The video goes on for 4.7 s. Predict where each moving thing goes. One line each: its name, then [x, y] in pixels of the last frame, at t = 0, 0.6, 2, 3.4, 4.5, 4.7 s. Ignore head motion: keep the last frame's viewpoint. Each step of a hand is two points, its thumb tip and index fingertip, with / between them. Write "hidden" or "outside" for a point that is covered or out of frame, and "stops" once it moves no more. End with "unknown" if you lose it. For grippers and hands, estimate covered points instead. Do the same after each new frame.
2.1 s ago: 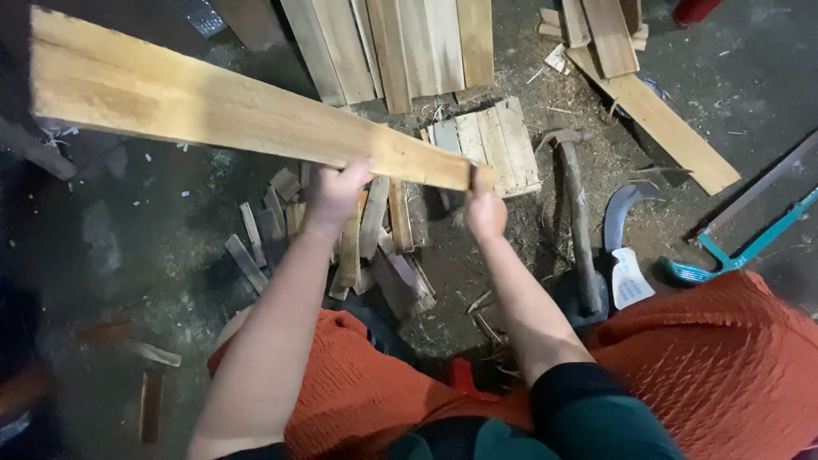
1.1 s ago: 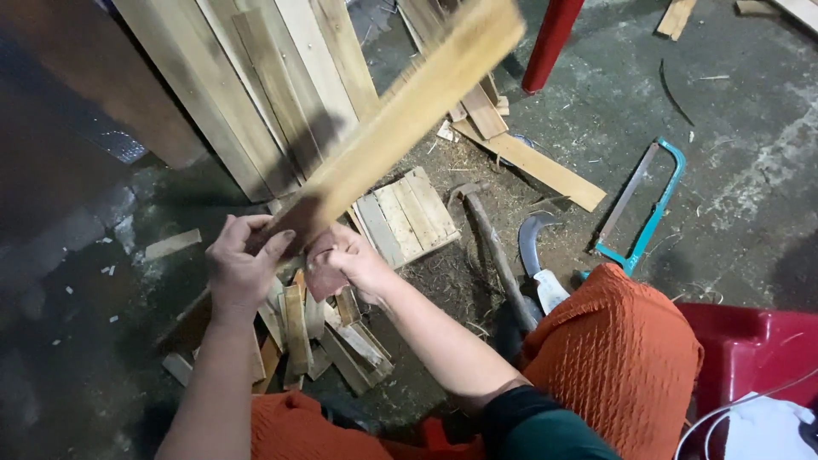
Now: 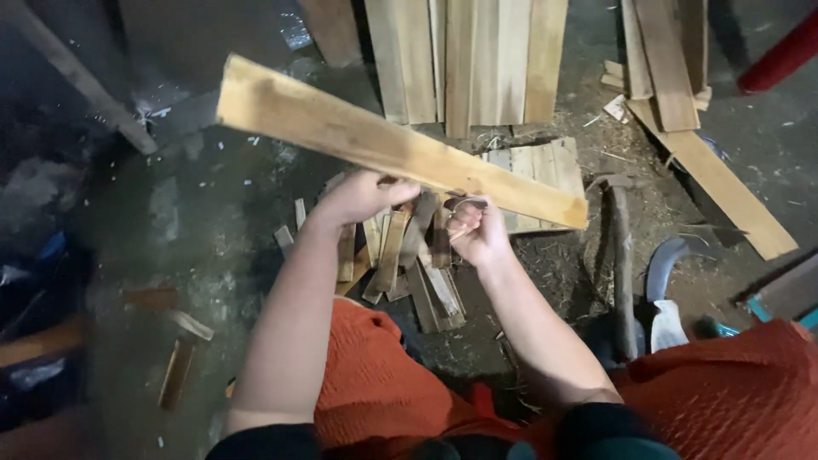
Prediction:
long wooden plank: [396, 147] [375, 132] [740, 63] [781, 95] [745, 129] [727, 130]
small reddish-brown sandpaper piece: [446, 227] [429, 252] [590, 140] [610, 169] [512, 197] [526, 193]
left hand: [394, 165]/[373, 143] [417, 144]/[393, 139] [607, 125]/[584, 111] [591, 190]/[612, 161] [513, 218]/[514, 189] [531, 214]/[531, 180]
right hand: [456, 194]/[469, 203] [424, 229]/[406, 210] [697, 87]/[736, 65] [747, 89]/[782, 50] [774, 119]/[753, 65] [813, 74]/[768, 45]

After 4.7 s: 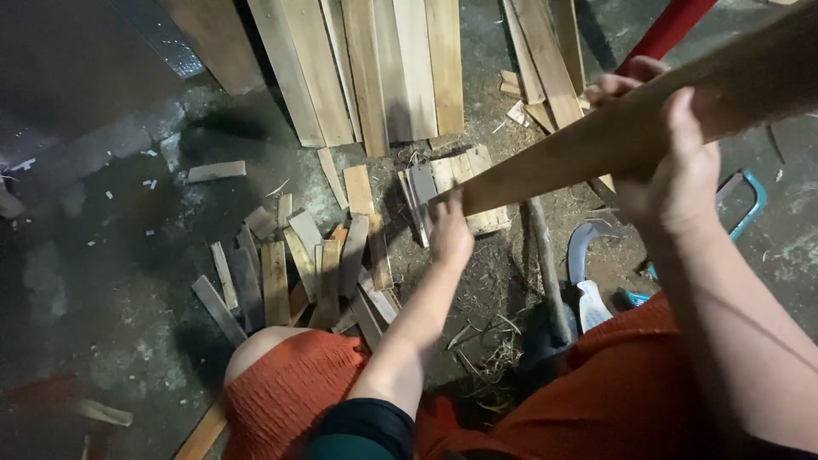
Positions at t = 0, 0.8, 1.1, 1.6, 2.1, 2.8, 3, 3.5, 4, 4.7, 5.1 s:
long wooden plank: [613, 138] [686, 108] [699, 106] [692, 107] [679, 115] [676, 112] [672, 110] [673, 107] stops
small reddish-brown sandpaper piece: [450, 199] [469, 188] [520, 162] [447, 196] [500, 165] [460, 198] [491, 185] [489, 183] [479, 194] [482, 195] [488, 196]
left hand: [457, 219]/[452, 186] [472, 214]/[470, 183] [511, 195]/[521, 153] [448, 211]/[449, 187] [496, 197]/[495, 155] [463, 211]/[464, 193] [492, 203]/[494, 179] [495, 216]/[495, 186] [480, 210]/[482, 177] [485, 215]/[488, 200] [486, 219]/[498, 177]
right hand: [675, 88]/[634, 59] [682, 90]/[650, 70] [686, 91]/[658, 67] [658, 101]/[631, 69] [664, 91]/[640, 72] [661, 87]/[643, 68] [662, 87]/[644, 69] [656, 85]/[638, 70] [673, 79]/[640, 68] [665, 75]/[629, 73] [660, 80]/[637, 69]

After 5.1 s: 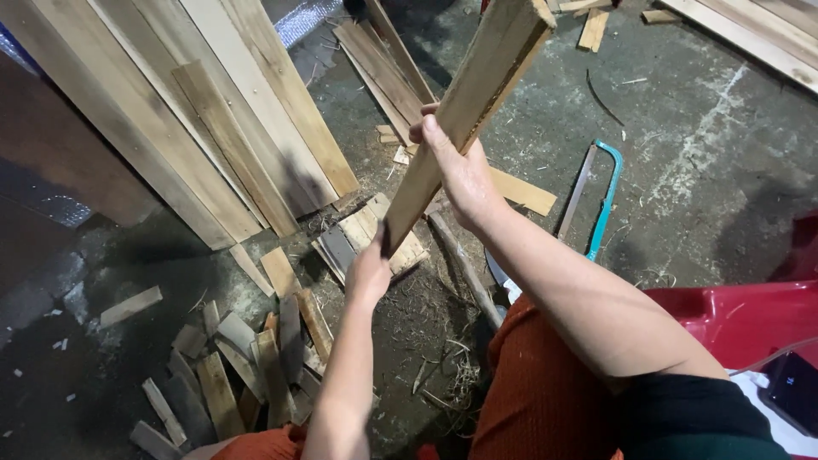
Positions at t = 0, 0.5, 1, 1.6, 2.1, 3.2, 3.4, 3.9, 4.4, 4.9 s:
long wooden plank: [454, 128] [445, 127] [442, 134] [446, 131] [446, 131] [434, 140] [436, 147] [423, 157] [419, 162] [413, 162]
small reddish-brown sandpaper piece: [383, 238] [389, 218] [367, 256] [386, 238] [371, 260] [364, 227] [367, 254] [367, 260] [368, 228] [370, 217]
left hand: [388, 258]/[387, 219] [399, 250]/[391, 214] [382, 265]/[369, 240] [403, 254]/[386, 230] [381, 277]/[374, 257] [370, 253]/[365, 231] [366, 276]/[360, 245] [369, 279]/[361, 249] [380, 258]/[368, 223] [381, 246]/[369, 214]
right hand: [427, 117]/[421, 110] [413, 118]/[409, 110] [404, 126]/[402, 114] [419, 116]/[416, 109] [409, 123]/[410, 109] [391, 150]/[372, 133] [411, 154]/[390, 128] [405, 162]/[382, 136] [417, 142]/[397, 123] [410, 142]/[392, 124]

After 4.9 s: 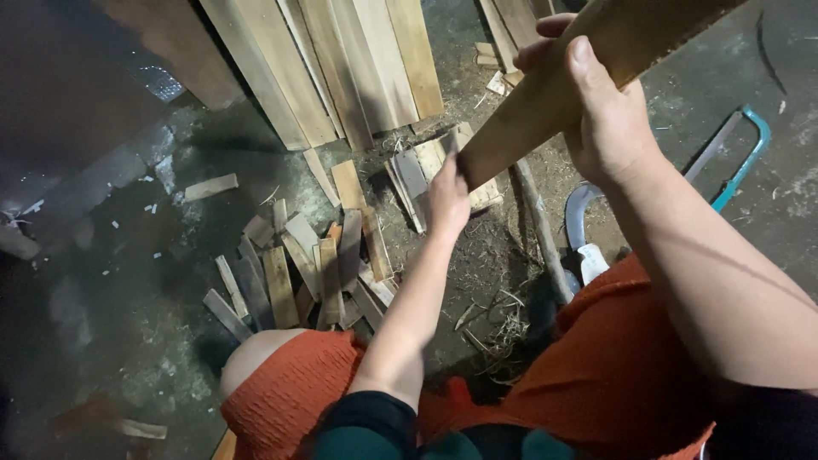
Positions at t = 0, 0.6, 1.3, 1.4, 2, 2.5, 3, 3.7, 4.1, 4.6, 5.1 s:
long wooden plank: [562, 79] [578, 74] [592, 59] [597, 52] [598, 42] [622, 32] [583, 65] [567, 78] [585, 72] [594, 69] [607, 69]
small reddish-brown sandpaper piece: [452, 147] [465, 152] [494, 145] [494, 147] [472, 161] [441, 187] [430, 201] [430, 195] [434, 195] [475, 150] [480, 151]
left hand: [458, 180]/[452, 143] [467, 182]/[462, 140] [492, 180]/[493, 144] [497, 181]/[495, 145] [478, 192]/[473, 161] [445, 213]/[439, 183] [431, 225]/[433, 198] [436, 211]/[429, 192] [440, 206]/[439, 200] [471, 184]/[470, 147] [489, 179]/[483, 143]
right hand: [578, 49]/[545, 26] [596, 33]/[561, 13] [603, 16]/[576, 8] [602, 18]/[573, 10] [583, 10]/[566, 3] [615, 7]/[574, 8] outside [649, 5]/[574, 11] [647, 2]/[572, 8] outside/[605, 0] outside

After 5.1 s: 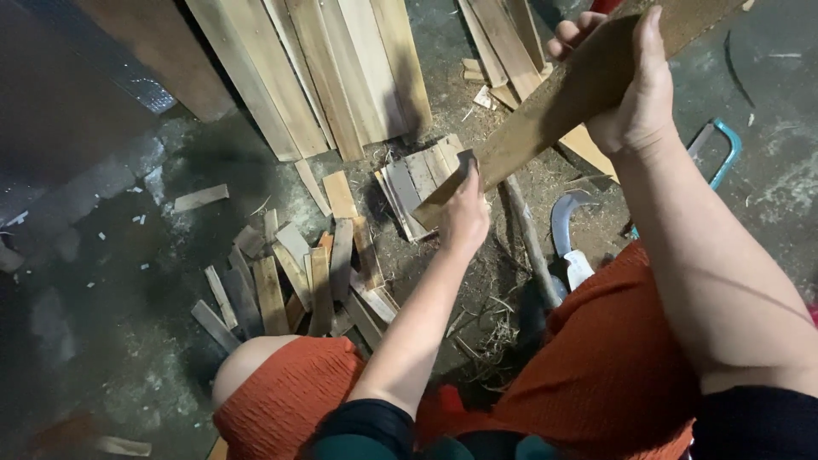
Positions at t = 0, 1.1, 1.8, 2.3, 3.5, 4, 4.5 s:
long wooden plank: [582, 89] [524, 100] [264, 108] [264, 118] [298, 152] [307, 138] [318, 122]
small reddish-brown sandpaper piece: [467, 165] [406, 257] [403, 250] stops
white printed sandpaper sheet: [578, 270] [578, 270] [582, 265] [584, 262] [577, 244] [460, 237] [372, 264]
left hand: [476, 191]/[469, 156] [402, 220]/[383, 210] [215, 74]/[209, 73] [111, 123]/[135, 29] [152, 114]/[176, 57] unknown
right hand: [662, 23]/[581, 22] [518, 76]/[522, 55] [558, 164]/[566, 155] [566, 276]/[579, 271] [578, 257]/[581, 256] [486, 235]/[483, 231] [493, 225]/[498, 219]

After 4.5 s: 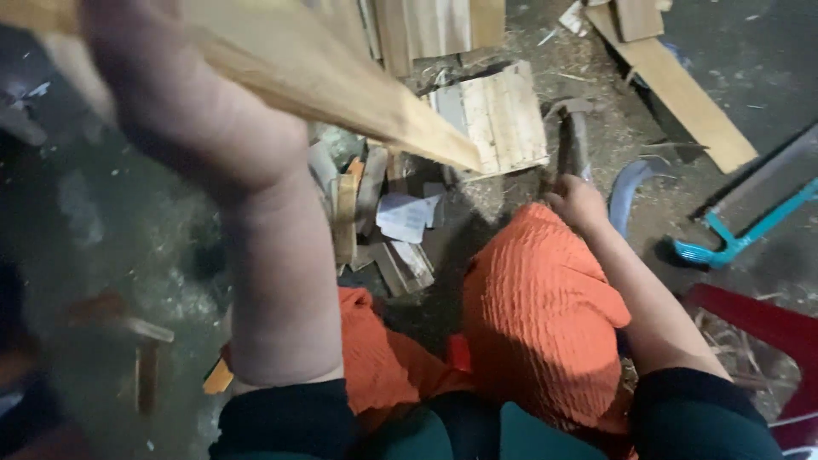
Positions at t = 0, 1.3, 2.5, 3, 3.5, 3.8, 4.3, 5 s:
long wooden plank: [313, 79] [264, 111] [187, 94] [195, 103] [199, 104] [207, 103] stops
curved hooked machete: [622, 192] outside [308, 105] [338, 120] [360, 112] [373, 138] [362, 120] [369, 122]
left hand: [135, 38]/outside outside outside outside outside outside outside outside
right hand: [552, 202]/[559, 195] outside [390, 226]/[401, 210] [395, 224]/[410, 210] [409, 219]/[424, 207] [410, 217]/[422, 212] [410, 219]/[421, 209] [416, 224]/[427, 212]

